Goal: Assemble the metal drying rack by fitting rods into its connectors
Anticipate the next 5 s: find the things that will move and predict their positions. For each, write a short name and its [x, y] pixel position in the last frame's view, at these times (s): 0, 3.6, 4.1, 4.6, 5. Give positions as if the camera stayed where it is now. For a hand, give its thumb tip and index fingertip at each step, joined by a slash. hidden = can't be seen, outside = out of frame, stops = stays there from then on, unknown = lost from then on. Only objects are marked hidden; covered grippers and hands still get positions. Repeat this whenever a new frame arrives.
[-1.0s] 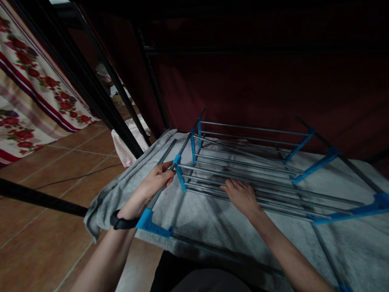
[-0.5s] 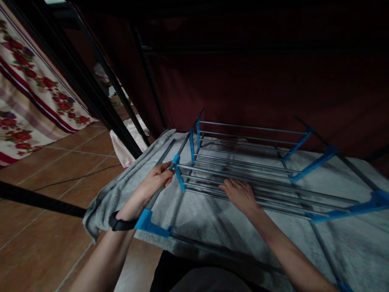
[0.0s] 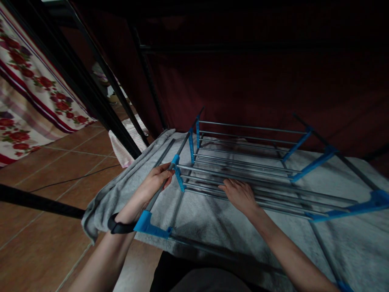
metal drying rack with blue connectors: [248, 174] [238, 170] [240, 166] stops
gray metal rod: [253, 186] [255, 185] [255, 185] [255, 185] [238, 183]
right hand: [221, 187]/[226, 189] [343, 209]/[344, 203] [353, 206]/[352, 197] [363, 206]/[362, 194] [360, 205]/[359, 193]

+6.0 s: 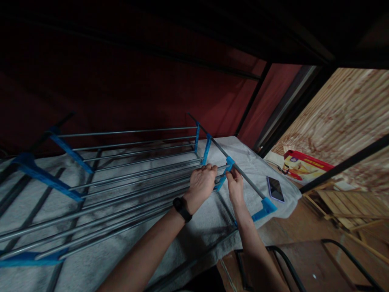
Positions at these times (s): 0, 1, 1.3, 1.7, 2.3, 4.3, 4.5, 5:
metal drying rack with blue connectors: [152, 177] [153, 177] [153, 176] [154, 176] [154, 177] [126, 198] [126, 198] [119, 202]
gray metal rod: [143, 199] [144, 199] [144, 199] [145, 199] [145, 199] [138, 208] [138, 208] [145, 205]
right hand: [227, 172]/[227, 164] [227, 172]/[227, 163] [227, 173]/[225, 165] [227, 173]/[226, 164] [227, 173]/[225, 165] [199, 210]/[198, 202] [142, 231]/[118, 231] [63, 233]/[40, 231]

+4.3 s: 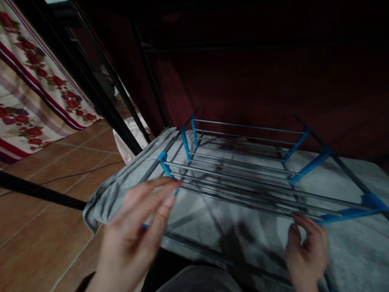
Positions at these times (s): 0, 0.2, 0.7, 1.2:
left hand: [171, 200]/[184, 186] [124, 150]/[133, 148] [164, 148]/[177, 160] [168, 150]/[172, 161]
right hand: [290, 227]/[291, 218] [238, 206]/[227, 194] [194, 175]/[187, 168] [194, 174]/[188, 169]

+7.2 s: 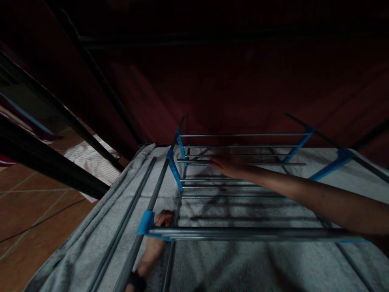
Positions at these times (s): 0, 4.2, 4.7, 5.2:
left hand: [170, 220]/[173, 219] [243, 153]/[242, 152] [284, 171]/[289, 167] [291, 167]/[297, 167]

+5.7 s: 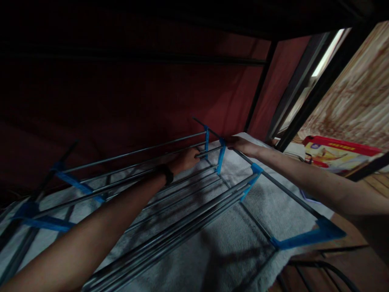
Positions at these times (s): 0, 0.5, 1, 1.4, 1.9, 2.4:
left hand: [199, 159]/[199, 162] [202, 155]/[205, 157] stops

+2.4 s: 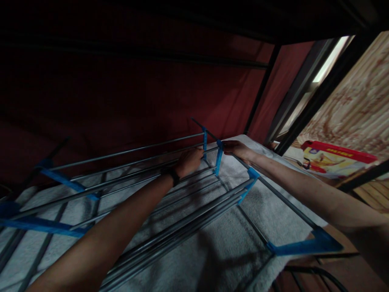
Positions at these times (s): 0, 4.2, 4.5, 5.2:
metal drying rack with blue connectors: [171, 196] [157, 208] [157, 210] [160, 209]
left hand: [202, 156]/[205, 157] outside [5, 202]/[33, 210] [22, 200]/[37, 210]
right hand: [222, 152]/[217, 145] [70, 208]/[74, 208] [66, 208]/[76, 207] unknown

